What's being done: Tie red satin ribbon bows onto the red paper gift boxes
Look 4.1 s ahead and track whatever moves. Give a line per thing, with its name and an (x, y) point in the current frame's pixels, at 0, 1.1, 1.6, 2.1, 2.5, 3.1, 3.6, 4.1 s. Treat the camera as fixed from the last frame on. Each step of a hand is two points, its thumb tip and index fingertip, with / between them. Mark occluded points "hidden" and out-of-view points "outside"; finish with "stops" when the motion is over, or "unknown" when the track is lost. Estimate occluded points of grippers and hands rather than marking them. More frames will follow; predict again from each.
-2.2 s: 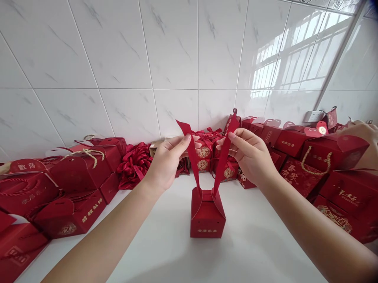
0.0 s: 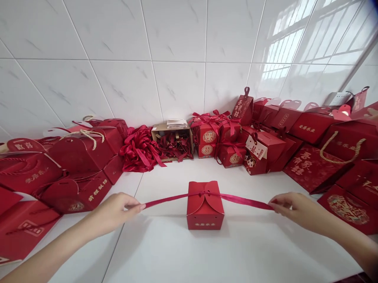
red satin ribbon: (205, 193) (205, 194) (206, 193) (212, 184) (207, 184) (201, 187) (203, 179) (207, 183)
left hand: (147, 207)/(142, 217) (194, 196)/(178, 200) (196, 195)/(187, 188) (201, 180)/(204, 180) (199, 188)/(199, 179) (191, 187)/(183, 199) (215, 160)/(222, 172) (202, 188)/(202, 192)

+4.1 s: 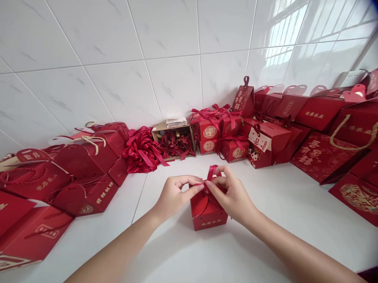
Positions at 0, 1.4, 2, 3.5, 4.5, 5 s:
small red paper gift box: (208, 208) (205, 206) (203, 217) (204, 213) stops
red satin ribbon: (208, 181) (207, 182) (206, 199) (202, 206) (203, 206) (203, 203)
left hand: (203, 187)/(203, 190) (205, 186)/(202, 190) (198, 196)/(196, 197) (192, 202)/(193, 204) (199, 203)/(195, 208) (201, 213)/(192, 205)
right hand: (207, 183)/(212, 183) (208, 185)/(205, 188) (212, 194)/(213, 189) (214, 206)/(197, 215) (214, 209)/(197, 216) (214, 206)/(203, 220)

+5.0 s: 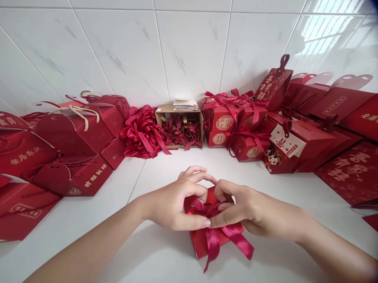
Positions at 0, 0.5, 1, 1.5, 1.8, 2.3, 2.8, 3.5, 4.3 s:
small red paper gift box: (213, 226) (211, 224) (214, 224) (216, 220) stops
red satin ribbon: (211, 214) (215, 216) (215, 211) (216, 209) (216, 208) (214, 208) (212, 209) (216, 213) (217, 211)
left hand: (207, 228)/(197, 215) (208, 212)/(198, 212) (220, 208)/(211, 207) (220, 201)/(215, 207) (221, 203)/(210, 208) (220, 196)/(205, 205) (218, 202)/(208, 210) (220, 207)/(208, 209) (219, 208)/(204, 207)

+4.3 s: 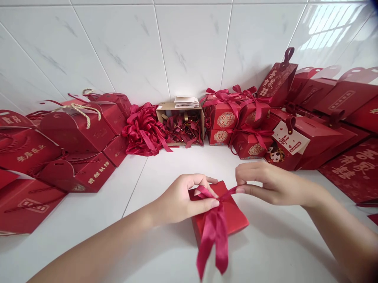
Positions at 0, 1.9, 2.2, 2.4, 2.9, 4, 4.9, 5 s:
small red paper gift box: (219, 215) (225, 148) stops
red satin ribbon: (217, 208) (223, 136) stops
red gift box with gold rope handles: (77, 129) (76, 131) (78, 111) (145, 134) (190, 186) (189, 196) stops
left hand: (219, 204)/(205, 203) (95, 130)/(48, 115) (90, 128)/(35, 81) (142, 152)/(129, 111) (184, 214)/(191, 164) (150, 138)/(151, 141) (168, 154)/(165, 166) (160, 151)/(156, 156)
right hand: (238, 192)/(248, 196) (214, 195)/(206, 182) (214, 194)/(206, 182) (214, 194)/(206, 182) (216, 194)/(205, 184) (227, 170)/(217, 167) (179, 165)/(176, 165) (182, 152)/(183, 158)

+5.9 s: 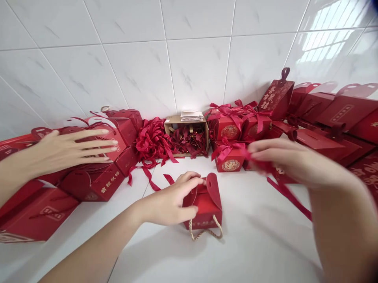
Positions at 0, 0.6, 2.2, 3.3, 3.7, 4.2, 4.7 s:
red gift box with gold rope handles: (204, 204) (202, 208) (207, 207) (214, 214) stops
red satin ribbon: (217, 192) (241, 201) (238, 186) (213, 194) (212, 195) (226, 198) (216, 197)
left hand: (196, 210)/(208, 186) (202, 196)/(209, 189) (199, 181)/(200, 181) (186, 189)/(180, 196) (183, 180)/(181, 183) (203, 199)/(191, 210) (190, 195)/(174, 204)

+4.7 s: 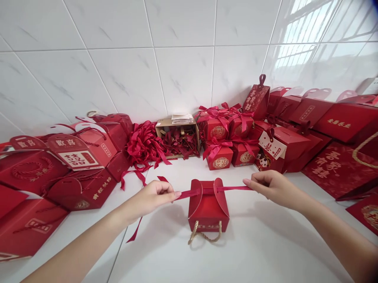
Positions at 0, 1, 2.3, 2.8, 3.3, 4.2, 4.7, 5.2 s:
red gift box with gold rope handles: (209, 206) (209, 206) (213, 215) (212, 222) (214, 218) (211, 217) stops
red satin ribbon: (208, 191) (210, 197) (214, 191) (215, 195) (218, 198) (214, 197) (211, 157) (211, 200)
right hand: (242, 184)/(264, 192) (239, 197)/(253, 208) (261, 131)/(259, 147) (248, 113)/(238, 125) (267, 90)/(256, 103) (233, 137)/(220, 147) (244, 163)/(228, 157) (292, 205)/(286, 202)

